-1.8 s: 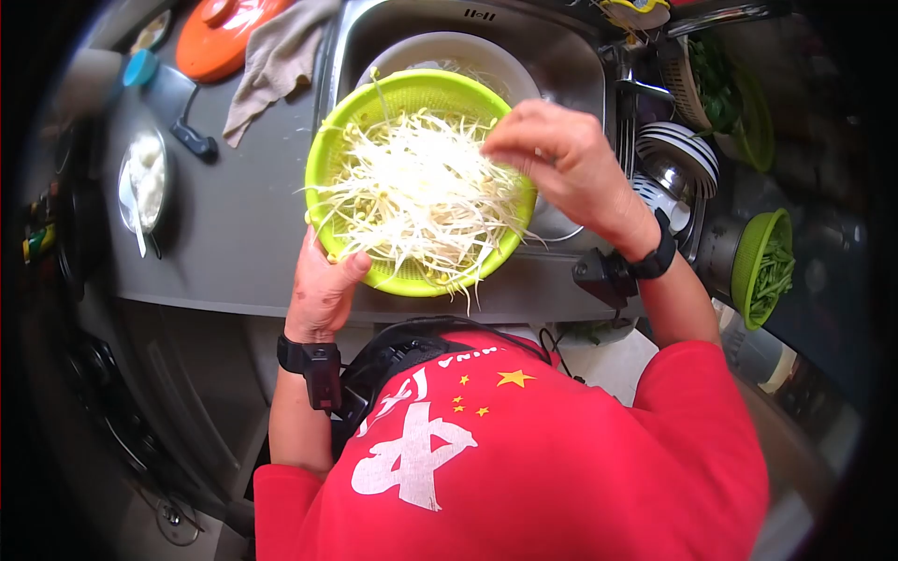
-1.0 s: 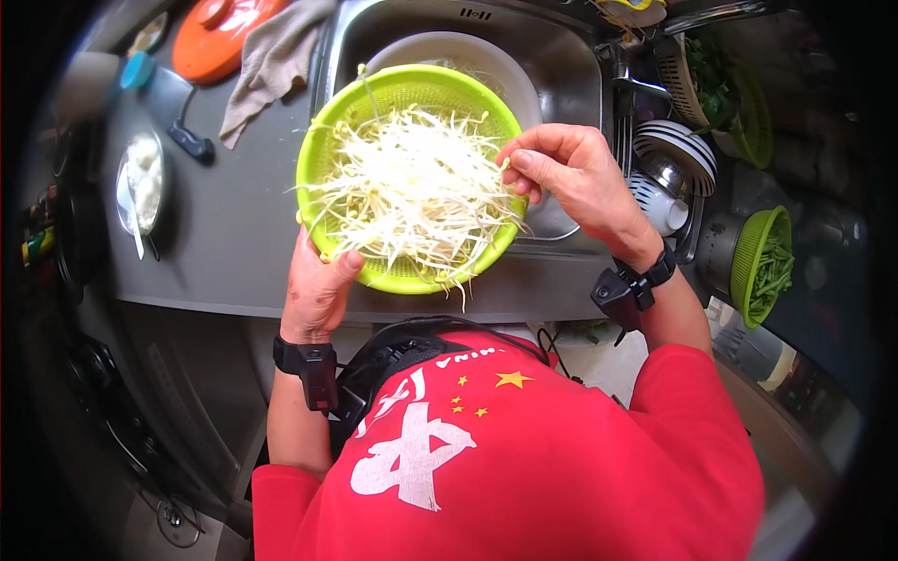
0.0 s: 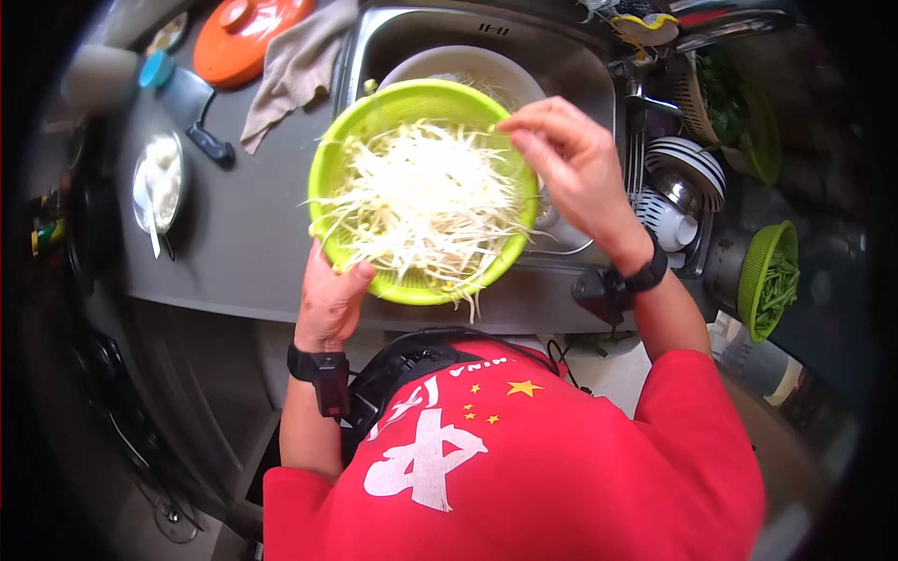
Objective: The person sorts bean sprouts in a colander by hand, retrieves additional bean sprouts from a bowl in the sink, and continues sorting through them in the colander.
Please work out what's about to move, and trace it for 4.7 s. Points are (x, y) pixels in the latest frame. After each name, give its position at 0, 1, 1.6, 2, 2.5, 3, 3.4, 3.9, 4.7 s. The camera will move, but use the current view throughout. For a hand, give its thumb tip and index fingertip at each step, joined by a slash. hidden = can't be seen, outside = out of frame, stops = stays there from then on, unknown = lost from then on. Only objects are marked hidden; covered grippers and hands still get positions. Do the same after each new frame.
lime green colander of bean sprouts: (422, 192) (301, 201) (303, 202) (309, 206) (335, 192) (382, 176) (429, 170) (436, 172) (446, 180)
handful of bean sprouts: hidden hidden hidden (429, 127) (470, 109) (472, 101) (417, 155) (420, 165) hidden
left hand: (370, 263)/(353, 207) (260, 296)/(255, 245) (261, 295)/(259, 245) (272, 296)/(264, 246) (301, 261)/(282, 219) (362, 222)/(329, 177) (409, 216)/(383, 167) (399, 222)/(385, 176) (416, 214)/(401, 167)
right hand: (515, 136)/(506, 128) (455, 152)/(444, 134) (423, 159)/(472, 101) (445, 142)/(445, 120) (490, 127)/(487, 99) (500, 132)/(489, 95) (446, 180)/(431, 163) (467, 199)/(420, 156) (417, 105)/(410, 100)

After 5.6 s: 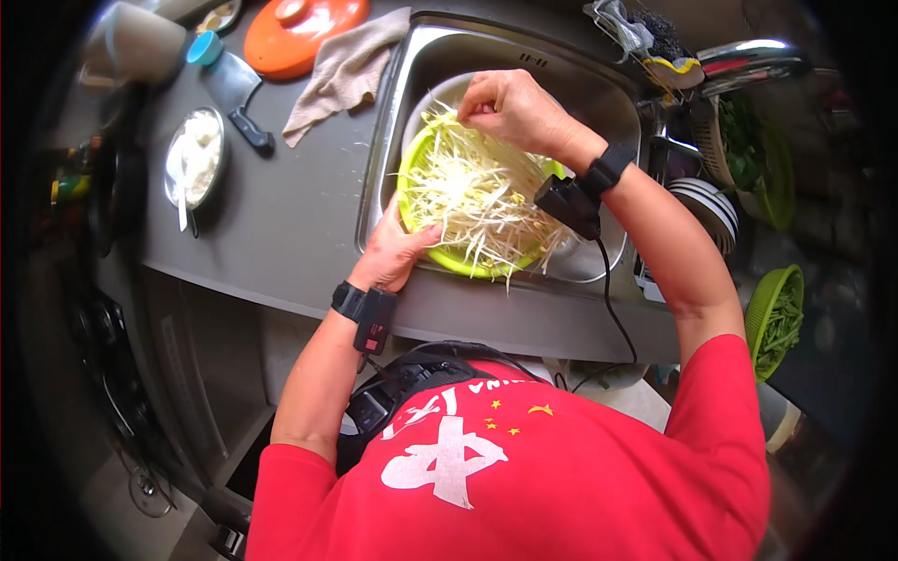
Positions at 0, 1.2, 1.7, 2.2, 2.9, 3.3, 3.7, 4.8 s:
lime green colander of bean sprouts: (478, 195) (456, 153) (452, 157) (441, 154) (456, 155) (467, 167) (475, 180) (477, 183)
left hand: (444, 227)/(430, 181) (412, 202)/(406, 169) (413, 208)/(404, 174) (397, 208)/(390, 178) (419, 216)/(405, 174) (425, 225)/(410, 179) (441, 233)/(425, 180) (441, 237)/(428, 188)
right hand: (466, 116)/(462, 111) (537, 202)/(546, 193) (537, 195)/(533, 189) (547, 196)/(596, 138) (524, 193)/(519, 150) (556, 124)/(558, 115) (514, 118)/(518, 96) (518, 123)/(512, 116)

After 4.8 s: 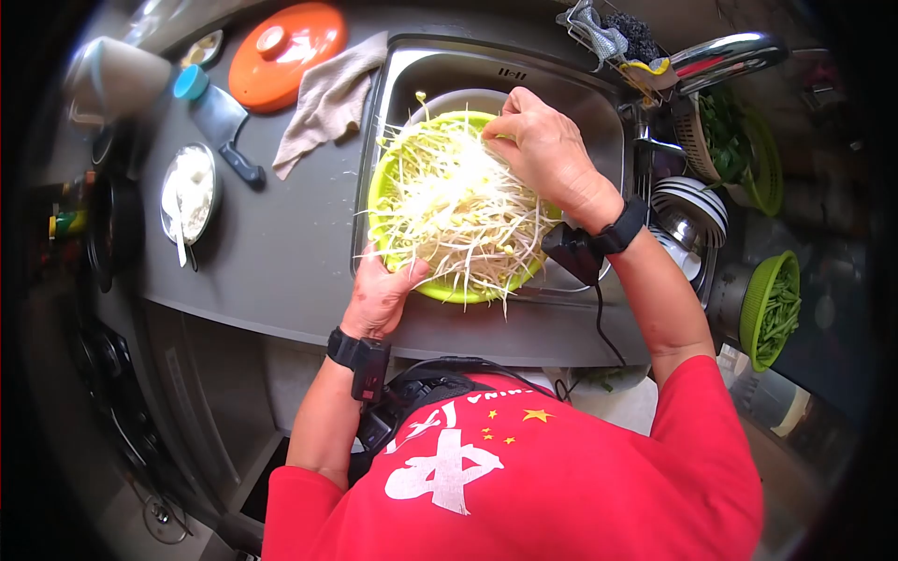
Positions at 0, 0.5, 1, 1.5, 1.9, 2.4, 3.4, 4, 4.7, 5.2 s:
lime green colander of bean sprouts: (462, 206) (460, 206) (445, 207) (438, 204) (423, 204) (436, 201) (339, 203) (335, 215) hidden hidden
handful of bean sprouts: hidden hidden hidden hidden hidden hidden (466, 166) (462, 167) (462, 186) (474, 205)
left hand: (430, 262)/(415, 213) (423, 262)/(410, 214) (405, 270)/(392, 220) (397, 262)/(389, 223) (386, 262)/(379, 225) (397, 259)/(383, 216) (305, 272)/(303, 241) (306, 285)/(304, 253) unknown
right hand: (498, 143)/(492, 137) (497, 140)/(499, 133) (601, 175)/(604, 187) (590, 216)/(578, 211) (551, 167)/(545, 150) (520, 183)/(503, 171) (467, 210)/(484, 168) (423, 199)/(434, 155) (450, 224)/(456, 171) (491, 203)/(479, 195)

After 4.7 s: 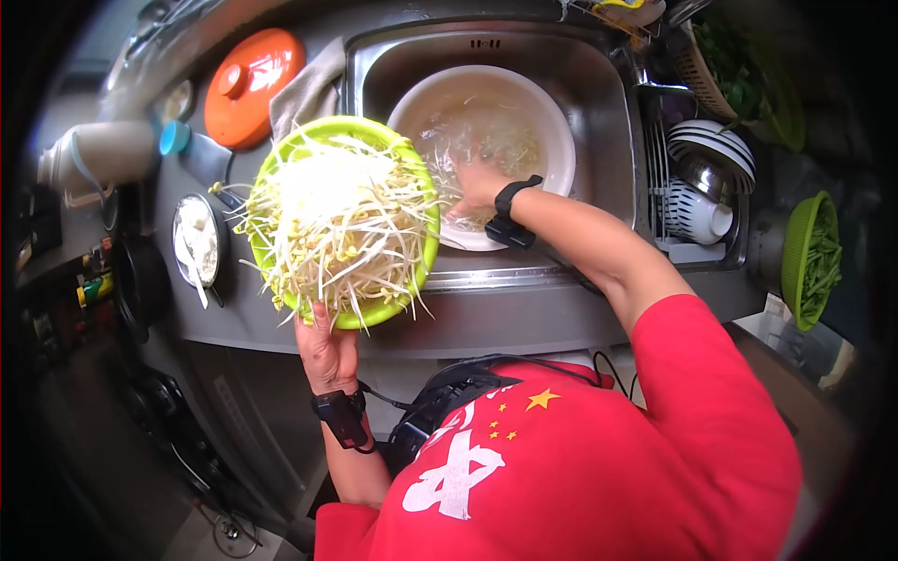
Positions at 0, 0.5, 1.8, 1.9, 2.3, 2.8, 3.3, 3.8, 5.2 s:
lime green colander of bean sprouts: hidden hidden (369, 217) (365, 223) (342, 237) (308, 232) stops
handful of bean sprouts: (463, 171) (478, 190) (509, 109) (510, 120) (507, 140) (498, 142) (498, 149) (502, 151) (537, 140)
right hand: (459, 213)/(454, 156) (496, 183)/(482, 178) (510, 123)/(492, 105) (508, 134)/(493, 120) (503, 154)/(494, 139) (499, 156)/(487, 143) (504, 168)/(484, 154) (516, 173)/(488, 153) (541, 161)/(517, 143)

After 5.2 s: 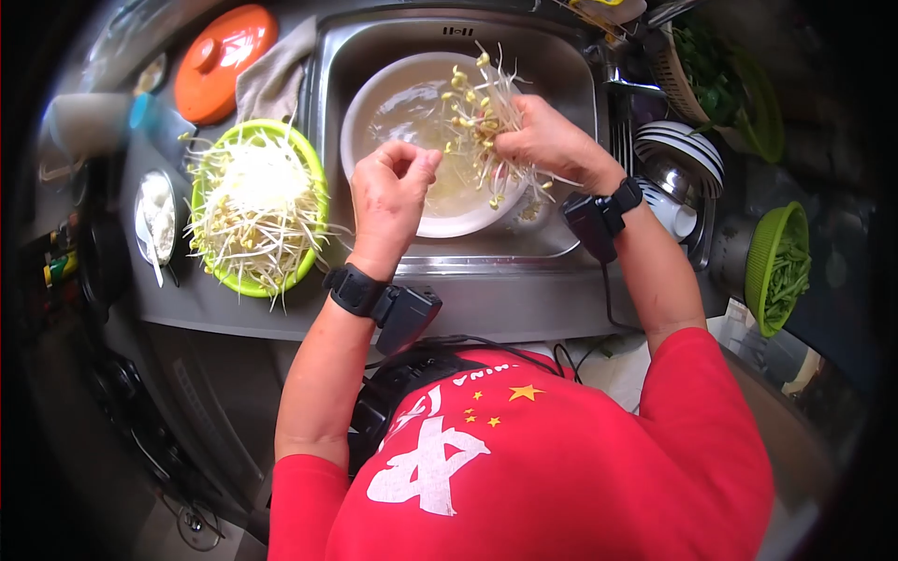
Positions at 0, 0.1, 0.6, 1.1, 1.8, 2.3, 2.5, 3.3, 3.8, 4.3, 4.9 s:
handful of bean sprouts: (491, 126) (500, 115) (505, 104) (489, 100) (489, 104) (496, 103) (491, 109) (492, 108) (462, 120) (456, 117) (465, 122)
left hand: (438, 157)/(434, 167) (463, 190)/(462, 189) (510, 247)/(503, 243) (456, 191)/(461, 184) (488, 225)/(487, 239) (455, 171)/(447, 158) (456, 166)/(453, 162) (416, 158)/(417, 156) (433, 146)/(427, 140) (412, 153)/(408, 138) (395, 193)/(407, 179)
right hand: (494, 148)/(472, 129) (501, 136)/(483, 118) (503, 104)/(490, 83) (485, 98)/(471, 79) (501, 90)/(486, 75) (513, 97)/(495, 80) (497, 102)/(484, 91) (480, 124)/(468, 92) (454, 145)/(427, 107) (461, 140)/(436, 113) (465, 134)/(457, 118)

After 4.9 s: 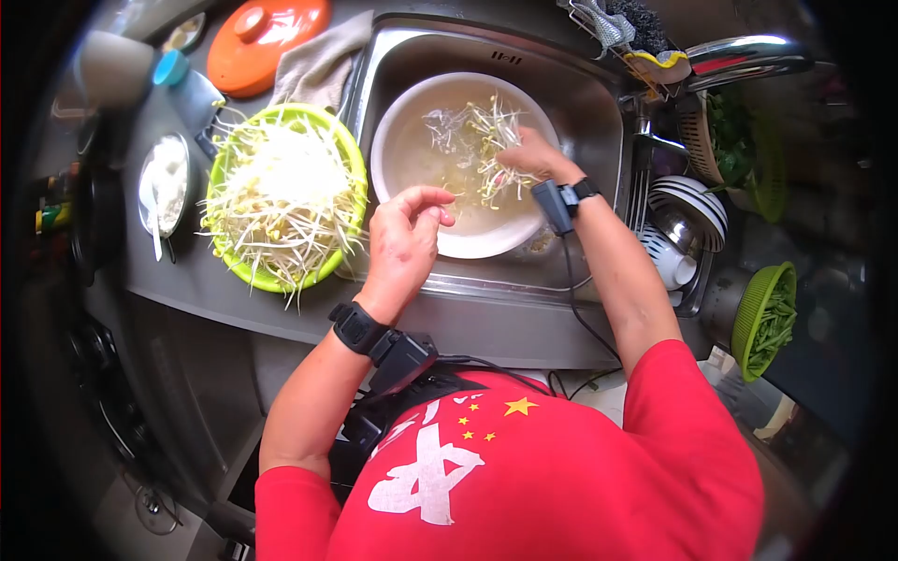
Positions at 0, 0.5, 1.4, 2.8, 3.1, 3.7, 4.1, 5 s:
handful of bean sprouts: (497, 147) (525, 148) (520, 143) (502, 170) (506, 168) (510, 166) (517, 166) (535, 161)
left hand: (435, 209)/(448, 197) (450, 244)/(466, 235) (405, 262)/(423, 252) (479, 185)/(471, 178) (465, 180)/(467, 177) (474, 185)/(474, 178) (468, 184)/(470, 178) (489, 146)/(486, 132)
right hand: (496, 159)/(489, 142) (529, 160)/(501, 125) (520, 150)/(508, 136) (502, 186)/(487, 169) (504, 184)/(489, 170) (508, 183)/(492, 167) (518, 179)/(501, 164) (530, 173)/(517, 161)

